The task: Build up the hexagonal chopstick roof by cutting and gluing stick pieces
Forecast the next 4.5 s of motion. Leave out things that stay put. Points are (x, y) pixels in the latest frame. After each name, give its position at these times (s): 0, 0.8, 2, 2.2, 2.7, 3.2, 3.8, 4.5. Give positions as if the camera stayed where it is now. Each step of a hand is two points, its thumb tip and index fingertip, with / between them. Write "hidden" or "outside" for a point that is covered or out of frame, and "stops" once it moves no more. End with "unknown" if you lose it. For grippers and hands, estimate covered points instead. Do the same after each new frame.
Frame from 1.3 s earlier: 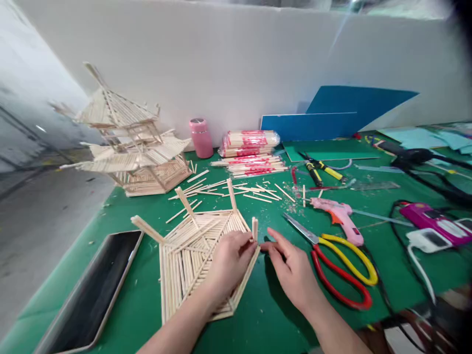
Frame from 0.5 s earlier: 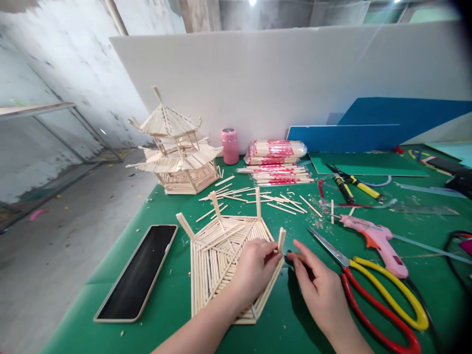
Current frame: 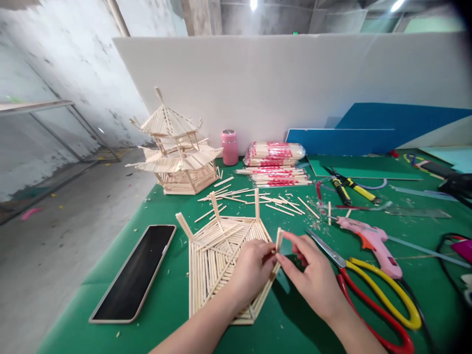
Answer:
left hand: (274, 258)/(280, 263) (274, 256)/(281, 264) (254, 218)/(255, 207) (259, 212)/(261, 212) (259, 212)/(261, 218) (260, 212)/(260, 221) (260, 213)/(259, 222) (261, 214)/(260, 218)
right hand: (282, 256)/(282, 236) (280, 252)/(273, 249) stops

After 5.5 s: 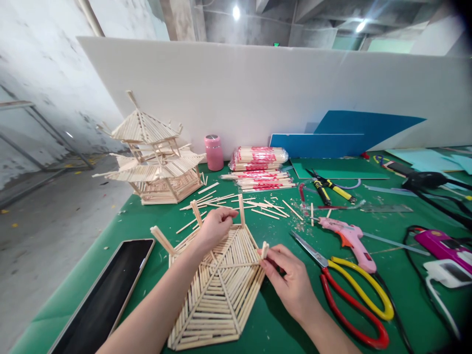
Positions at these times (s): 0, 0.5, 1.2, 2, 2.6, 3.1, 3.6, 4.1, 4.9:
left hand: (230, 220)/(240, 217) (222, 208)/(224, 198) (246, 220)/(247, 227) (246, 221)/(248, 227) (246, 221)/(248, 227) (245, 212)/(233, 191) (240, 218)/(241, 198) (245, 225)/(249, 221) (247, 223)/(246, 228)

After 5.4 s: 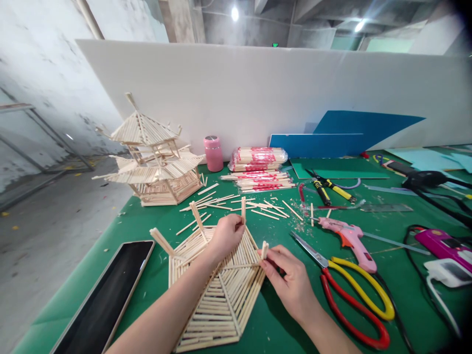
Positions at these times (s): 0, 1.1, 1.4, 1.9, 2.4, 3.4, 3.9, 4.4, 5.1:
left hand: (249, 225)/(247, 219) (245, 223)/(247, 228) (245, 224)/(247, 230) (245, 225)/(247, 230) (245, 225)/(248, 229) (245, 224)/(248, 227) (244, 226)/(248, 230) stops

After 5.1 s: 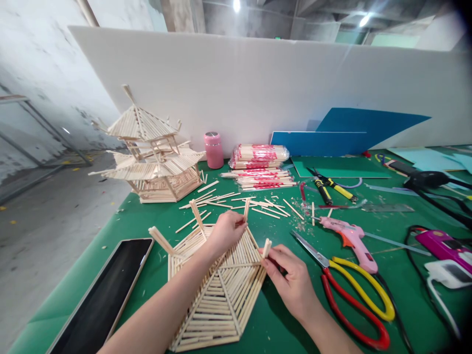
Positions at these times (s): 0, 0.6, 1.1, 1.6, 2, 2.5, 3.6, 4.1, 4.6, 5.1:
short chopstick post: (266, 249) (266, 249) (267, 249) (266, 249) (266, 249) (266, 249) (266, 250) (267, 250) (266, 252) (271, 259)

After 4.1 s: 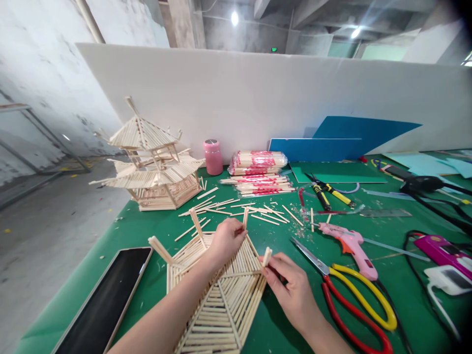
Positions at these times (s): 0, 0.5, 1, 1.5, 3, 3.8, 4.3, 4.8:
right hand: (267, 271)/(260, 270) (266, 271)/(259, 272) (265, 269)/(256, 264) (267, 270)/(258, 265) (243, 225)/(239, 228) (244, 225)/(239, 228) (243, 225)/(238, 228) (241, 230)/(239, 222)

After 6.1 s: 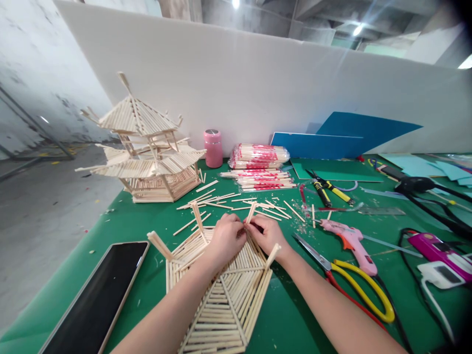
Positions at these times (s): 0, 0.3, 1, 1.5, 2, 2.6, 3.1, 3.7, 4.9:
left hand: (244, 231)/(246, 239) (244, 231)/(246, 238) (244, 231)/(246, 239) (244, 232)/(245, 240) (237, 229)/(247, 229) (240, 231)/(247, 234) (249, 227)/(247, 233) (249, 227)/(248, 236) (259, 274)/(266, 276)
right hand: (248, 226)/(241, 226) (248, 226)/(241, 226) (248, 226)/(242, 229) (247, 227)/(241, 230) (258, 222)/(249, 216) (264, 222)/(256, 218) (263, 225)/(255, 220) (263, 223)/(255, 218) (273, 270)/(268, 258)

